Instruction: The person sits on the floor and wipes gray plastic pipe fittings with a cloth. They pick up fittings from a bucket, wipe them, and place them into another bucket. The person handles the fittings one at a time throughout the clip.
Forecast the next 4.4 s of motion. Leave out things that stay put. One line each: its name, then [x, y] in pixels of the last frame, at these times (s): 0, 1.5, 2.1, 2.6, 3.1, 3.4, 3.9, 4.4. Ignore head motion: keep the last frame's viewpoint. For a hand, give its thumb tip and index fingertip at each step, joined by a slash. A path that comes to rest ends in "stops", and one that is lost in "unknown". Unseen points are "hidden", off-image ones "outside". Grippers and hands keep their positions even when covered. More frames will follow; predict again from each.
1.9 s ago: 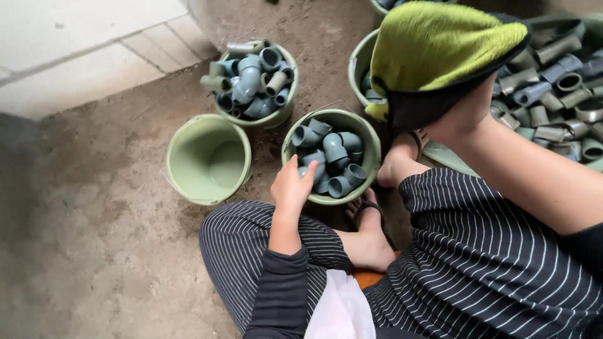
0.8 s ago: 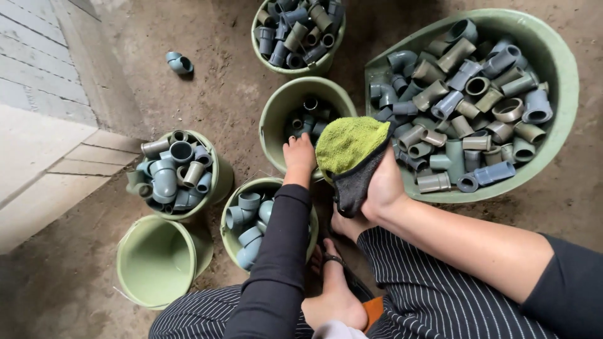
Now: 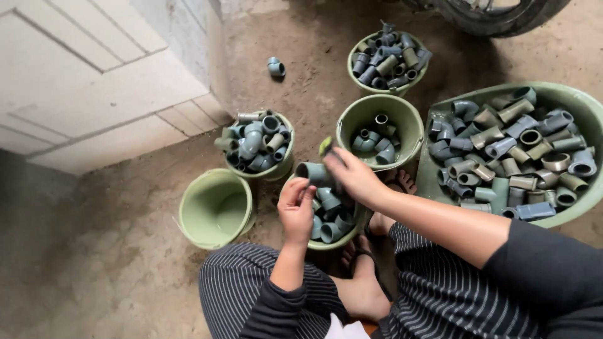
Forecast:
green and dark gray cloth: [329, 151] [307, 181] [284, 179] [287, 195] [283, 193] [263, 193] [305, 220] [285, 184]
gray plastic elbow fitting: [314, 173] [230, 183] [260, 187] [265, 190] [258, 188] [272, 205] [268, 211] [271, 195]
left hand: [313, 187]/[312, 184] [233, 189]/[233, 189] [249, 188]/[252, 191] [264, 201]/[240, 185] [252, 192]/[247, 180] [280, 201]/[285, 189] [274, 221]/[260, 219] [247, 193]/[263, 187]
right hand: [328, 158]/[332, 149] [300, 160]/[303, 164] [279, 178]/[275, 155] [292, 193]/[287, 186] [290, 199]/[287, 192] [272, 217]/[255, 169] [273, 189]/[283, 200] [278, 167]/[276, 159]

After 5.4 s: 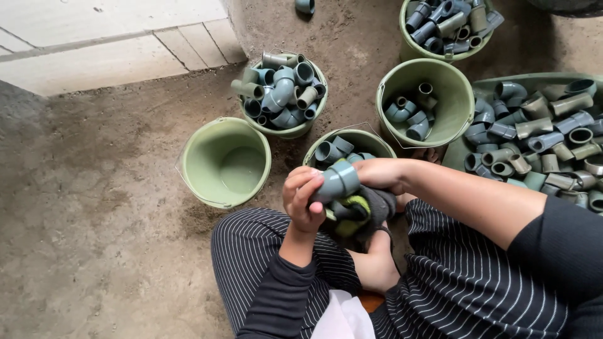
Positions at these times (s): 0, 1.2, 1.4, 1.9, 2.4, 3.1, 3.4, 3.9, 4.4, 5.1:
green and dark gray cloth: [360, 211] [334, 151] [334, 151] [340, 149] [346, 157] [338, 155] [371, 168] [331, 146] [375, 178] outside
gray plastic elbow fitting: [335, 182] [322, 150] [322, 149] [323, 147] [334, 161] [346, 161] [351, 161] [352, 169] [354, 175] [339, 192]
left hand: [321, 213]/[322, 177] [330, 161]/[332, 152] [329, 165]/[331, 157] [339, 166]/[341, 157] [345, 174]/[341, 155] [343, 174]/[353, 158] [342, 173]/[363, 161] [326, 162]/[345, 156] [349, 171]/[371, 173] [341, 193]/[336, 203]
right hand: [337, 189]/[337, 193] [329, 168]/[332, 131] [306, 208]/[293, 164] [305, 164]/[319, 132] [356, 131]/[344, 138] [334, 149]/[339, 138] [361, 122]/[361, 139] [330, 167]/[331, 121] [351, 128]/[358, 146] outside

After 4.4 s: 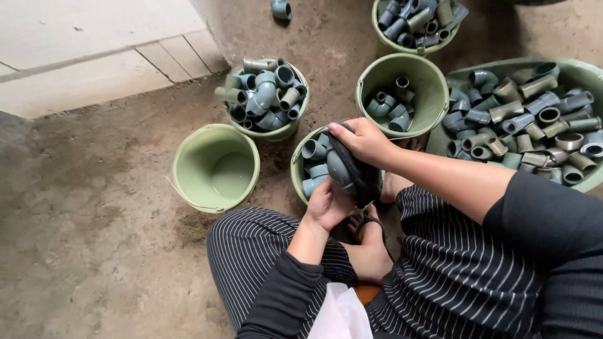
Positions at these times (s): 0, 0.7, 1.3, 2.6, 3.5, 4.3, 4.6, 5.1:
green and dark gray cloth: [361, 171] outside [562, 236] [477, 200] [424, 179] [427, 192] [407, 215] [415, 210]
gray plastic elbow fitting: [340, 170] [329, 189] hidden hidden hidden hidden hidden hidden
gray plastic elbow fitting: [399, 118] [399, 118] [399, 118] [405, 138] [381, 197] [426, 212] [419, 212] [406, 211]
left hand: [336, 167]/[357, 167] [331, 189]/[327, 200] [385, 152]/[387, 145] [417, 154]/[402, 136] [364, 187]/[383, 181] [413, 232]/[399, 197] [396, 218]/[410, 203] [423, 216]/[423, 186]
right hand: [334, 126]/[342, 142] outside outside [484, 211]/[488, 195] [408, 215]/[417, 156] [428, 188]/[420, 199] [405, 212]/[408, 215] [428, 196]/[418, 199]

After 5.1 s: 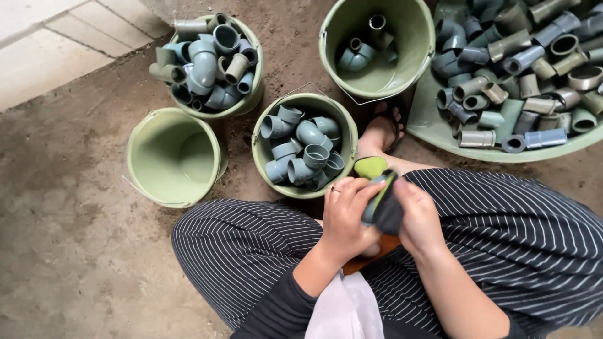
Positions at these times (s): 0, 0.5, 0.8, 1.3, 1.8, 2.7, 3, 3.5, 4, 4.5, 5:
green and dark gray cloth: [384, 198] [404, 188] [384, 175] [371, 192] [360, 191] [356, 185] [366, 172] [393, 171] [344, 187] [365, 179] [402, 196]
gray plastic elbow fitting: [373, 202] [385, 202] [358, 186] [357, 186] [344, 195] [345, 176] [353, 211] [365, 198] [328, 166] [356, 194] [352, 199]
left hand: [387, 213]/[384, 182] [394, 216]/[382, 177] [336, 182]/[359, 166] [331, 188]/[341, 176] [346, 185]/[349, 204] [324, 176]/[340, 176] [336, 184]/[356, 191] [355, 192]/[365, 180] [320, 180]/[337, 175] [379, 213]/[346, 187] [372, 211]/[349, 201]
right hand: [399, 181]/[387, 185] [418, 182]/[418, 179] [389, 177]/[392, 167] [348, 209]/[354, 199] [340, 224]/[349, 184] [330, 207]/[366, 170] [357, 181]/[362, 178] [398, 162]/[392, 162] [333, 229]/[329, 208] [385, 174]/[372, 187] [431, 159]/[423, 174]

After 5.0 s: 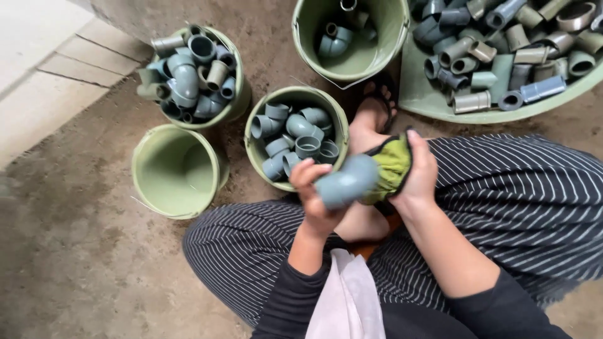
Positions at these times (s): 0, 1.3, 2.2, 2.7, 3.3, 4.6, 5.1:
green and dark gray cloth: [388, 169] [474, 163] [418, 187] [364, 168] [355, 165] [357, 168] [362, 170]
gray plastic elbow fitting: [346, 182] hidden [322, 111] stops
gray plastic elbow fitting: [334, 42] [351, 39] [390, 122] [339, 155] [334, 139] [336, 151] [328, 179]
left hand: [361, 190]/[337, 183] [356, 46]/[333, 56] [365, 120]/[375, 119] [329, 166]/[329, 165] [336, 154]/[313, 129] [333, 171]/[327, 139] [342, 190]/[328, 163]
right hand: [410, 127]/[405, 144] [507, 139]/[471, 132] [456, 152]/[423, 150] [361, 193]/[365, 164] [368, 148]/[345, 150] [349, 146]/[352, 143] [363, 168]/[354, 180]

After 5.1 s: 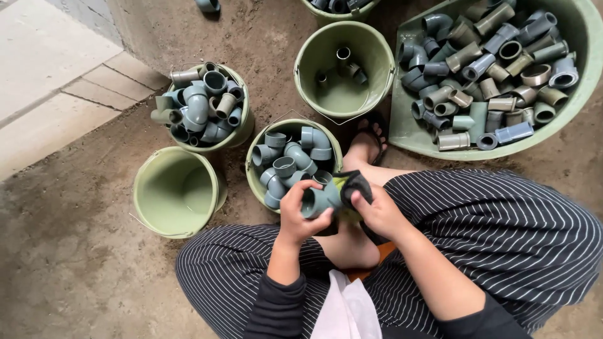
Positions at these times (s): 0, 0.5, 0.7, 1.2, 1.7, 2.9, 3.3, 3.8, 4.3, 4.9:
green and dark gray cloth: [351, 193] [383, 197] [386, 189] [351, 213] [386, 177] [359, 203] [352, 211] [337, 208] [358, 196] [338, 204]
gray plastic elbow fitting: [320, 200] [355, 202] [362, 191] [328, 212] [328, 191] [321, 181] [337, 184] [335, 180] [347, 197] [348, 193]
left hand: [333, 211]/[320, 186] [345, 188]/[356, 191] [370, 209]/[351, 179] [323, 193]/[349, 211] [320, 181]/[339, 193] [310, 190]/[327, 167] [334, 205]/[333, 169] [320, 177]/[350, 181] [334, 193]/[340, 181] [288, 182]/[309, 173]
right hand: [352, 191]/[344, 203] [370, 190]/[380, 199] [375, 177]/[373, 183] [333, 230]/[341, 214] [411, 161]/[390, 144] [364, 178]/[351, 182] [346, 201]/[341, 200] [340, 218]/[343, 210] [339, 212]/[349, 177] [359, 175]/[343, 176]

